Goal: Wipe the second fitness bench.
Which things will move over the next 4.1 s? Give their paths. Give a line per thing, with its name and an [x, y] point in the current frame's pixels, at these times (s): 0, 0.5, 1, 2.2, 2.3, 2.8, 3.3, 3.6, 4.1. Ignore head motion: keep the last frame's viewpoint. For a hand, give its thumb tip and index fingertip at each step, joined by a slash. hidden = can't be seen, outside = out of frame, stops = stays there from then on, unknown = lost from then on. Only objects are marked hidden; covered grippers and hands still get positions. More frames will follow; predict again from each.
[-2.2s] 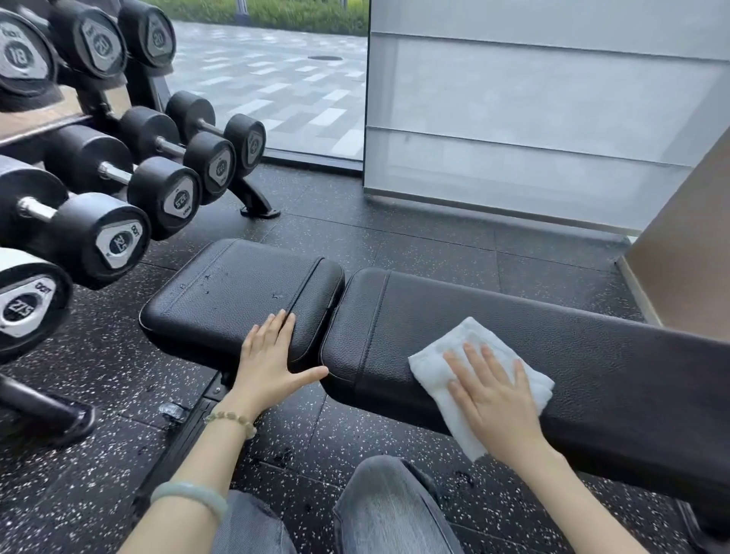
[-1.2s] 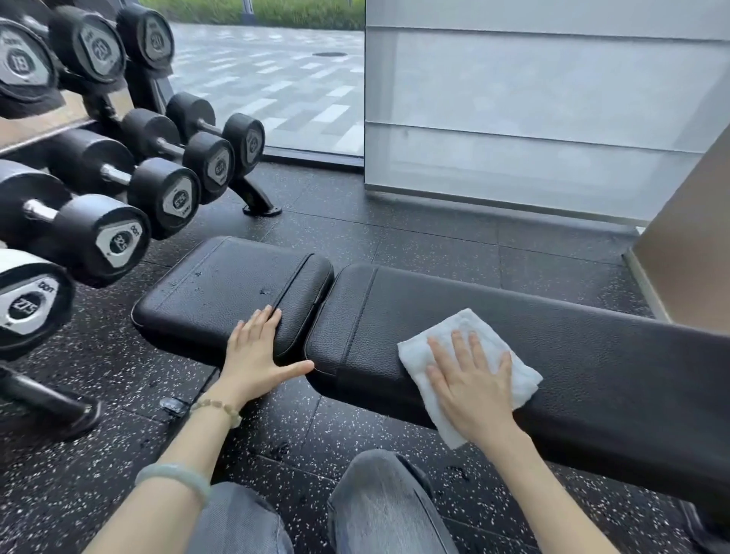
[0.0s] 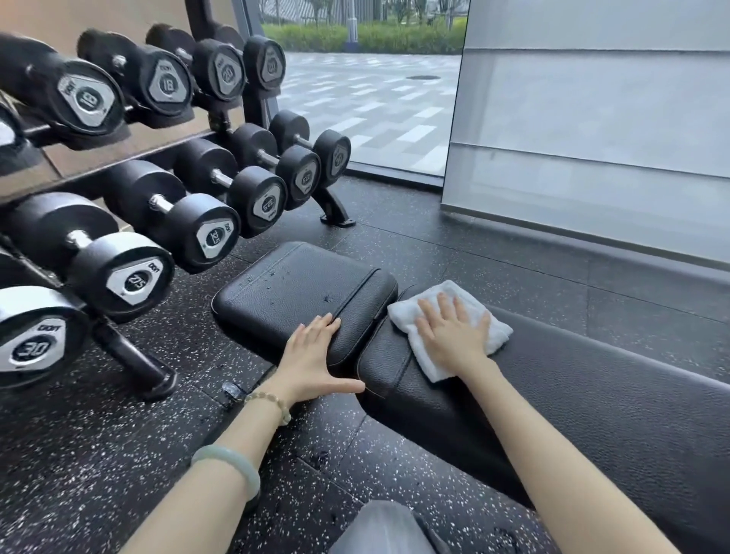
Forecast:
white cleaning cloth: [448, 327] [388, 347] [366, 290] [365, 299] [374, 289] [349, 315] [327, 331] [370, 288] [323, 318]
left hand: [364, 387]/[339, 313] [278, 350]/[273, 296] [286, 318]/[295, 301] [279, 325]/[297, 294] [277, 324]/[296, 292] [279, 325]/[297, 295] [277, 326]/[298, 295] [278, 324]/[297, 293] [246, 319]/[227, 279]
right hand: [419, 317]/[422, 299] [369, 324]/[367, 339] [341, 273]/[358, 262] [342, 284]/[357, 271] [352, 271]/[366, 261] [323, 298]/[339, 284] [296, 319]/[323, 300] [347, 272]/[358, 260] [291, 308]/[313, 289]

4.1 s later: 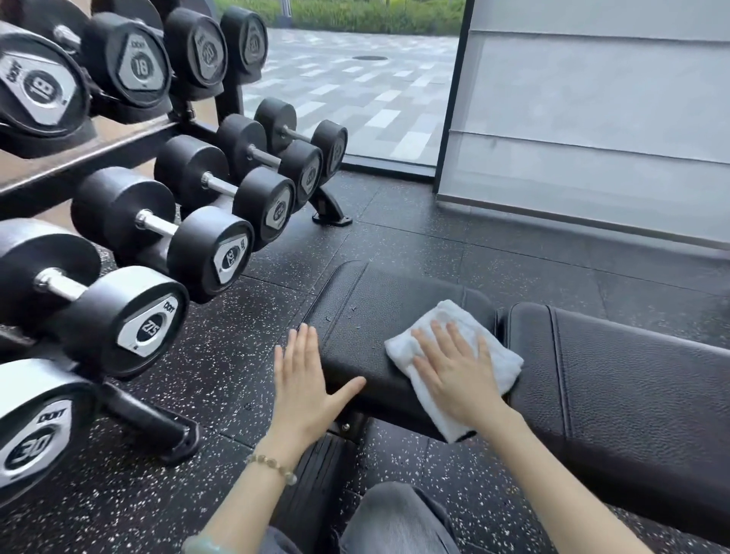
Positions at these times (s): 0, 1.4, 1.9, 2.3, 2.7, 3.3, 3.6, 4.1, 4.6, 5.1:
white cleaning cloth: [453, 363] [413, 317] [355, 309] [340, 309] [369, 357] [367, 339] [365, 286] [464, 330] [358, 360] [340, 336]
left hand: [365, 378]/[309, 324] [355, 380]/[299, 323] [355, 381]/[285, 328] [324, 394]/[251, 339] [335, 401]/[280, 333] [338, 385]/[298, 328] [344, 373]/[308, 348] [339, 385]/[301, 330] [317, 389]/[289, 335] [315, 376]/[281, 330]
right hand: [421, 358]/[415, 324] [378, 312]/[380, 288] [326, 309]/[323, 286] [306, 306]/[306, 292] [335, 357]/[335, 330] [333, 339]/[337, 310] [337, 277]/[337, 261] [438, 322]/[442, 300] [327, 361]/[330, 350] [313, 338]/[309, 311]

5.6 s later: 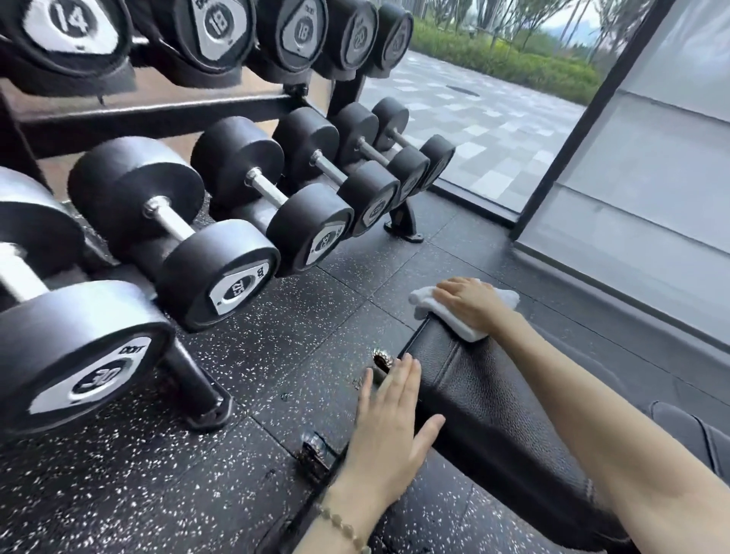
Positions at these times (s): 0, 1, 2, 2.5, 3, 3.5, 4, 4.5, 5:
white cleaning cloth: [462, 308] [437, 319] [438, 379] [453, 389] [489, 425] [517, 447] [554, 471] [567, 479] [630, 500]
left hand: [438, 408]/[415, 363] [408, 406]/[388, 361] [366, 385]/[362, 344] [388, 397]/[386, 351] [426, 406]/[424, 363] [443, 423]/[441, 373] [461, 434]/[459, 384] [497, 451]/[489, 400] [528, 470]/[517, 413]
right hand: [436, 291]/[435, 297] [400, 315]/[403, 318] [390, 393]/[397, 352] [401, 402]/[418, 354] [426, 425]/[465, 378] [458, 450]/[485, 399] [503, 488]/[518, 437] [510, 484]/[533, 430] [625, 475]/[583, 461]

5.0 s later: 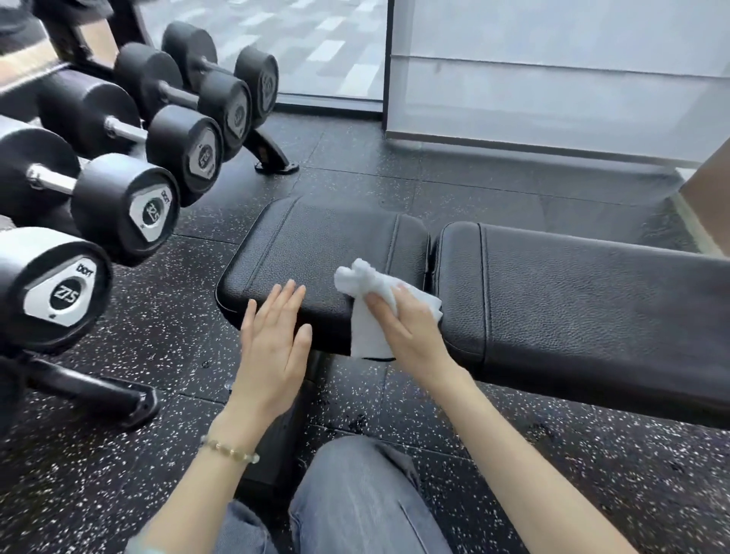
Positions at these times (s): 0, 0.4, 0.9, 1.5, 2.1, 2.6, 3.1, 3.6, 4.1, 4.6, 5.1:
white cleaning cloth: [382, 306] [594, 294] [478, 325] [477, 323] [477, 326] [476, 323] [526, 355] [522, 355] [570, 368] [574, 373] [602, 379]
left hand: [302, 321]/[303, 283] [376, 308]/[373, 274] [393, 319]/[382, 287] [405, 338]/[411, 302] [404, 339]/[412, 303] [406, 333]/[414, 299] [410, 346]/[420, 305] [408, 348]/[417, 309] [421, 338]/[412, 307] [425, 337]/[413, 308] [494, 385]/[486, 336]
right hand: [363, 291]/[354, 295] [618, 261]/[578, 259] [425, 336]/[440, 306] [421, 339]/[443, 294] [425, 332]/[438, 297] [429, 330]/[448, 293] [473, 358]/[500, 320] [470, 364]/[482, 333] [509, 371]/[526, 343] [517, 380]/[528, 353] [545, 388]/[560, 363]

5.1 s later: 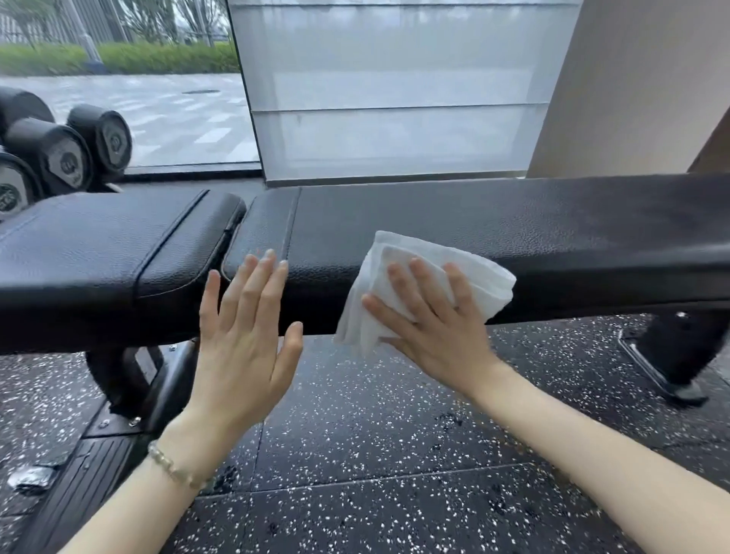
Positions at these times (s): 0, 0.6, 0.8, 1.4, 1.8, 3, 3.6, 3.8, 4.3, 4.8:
white cleaning cloth: [422, 288] [469, 293] [422, 289] [481, 293] [588, 287] outside outside outside outside outside
left hand: [294, 318]/[278, 265] [326, 324]/[321, 263] [331, 321]/[318, 264] [415, 328]/[403, 269] [447, 331]/[436, 268] [619, 311]/[595, 255] [724, 295]/[693, 243] outside outside outside
right hand: [376, 322]/[372, 280] [427, 325]/[411, 298] [371, 325]/[364, 284] [434, 326]/[424, 288] [533, 316]/[538, 274] [702, 282]/outside outside outside outside outside

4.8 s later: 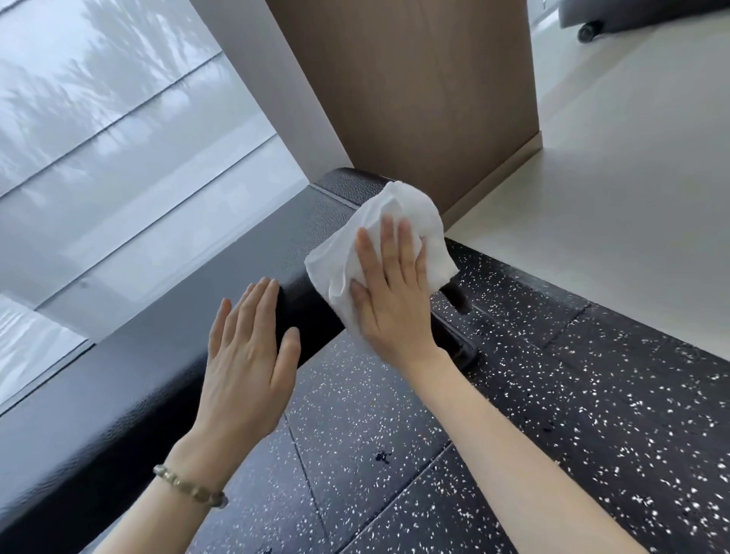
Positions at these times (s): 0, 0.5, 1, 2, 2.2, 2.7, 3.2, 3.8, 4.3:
white cleaning cloth: [381, 254] [390, 252] [395, 233] [391, 206] [389, 201] [390, 190] [369, 183] [359, 187] [346, 191]
left hand: [292, 327]/[277, 281] [321, 302]/[302, 248] [317, 222]/[311, 188] [334, 162]/[336, 170] [330, 166]/[332, 175] [324, 165]/[318, 182] [296, 175]/[292, 193] [283, 198]/[287, 208] [266, 212]/[265, 225]
right hand: [357, 270]/[369, 224] [364, 260]/[387, 216] [377, 223]/[400, 186] [381, 177]/[398, 186] [376, 180]/[395, 190] [370, 171]/[397, 194] [352, 168]/[373, 185] [345, 175]/[368, 182] [336, 170]/[351, 189]

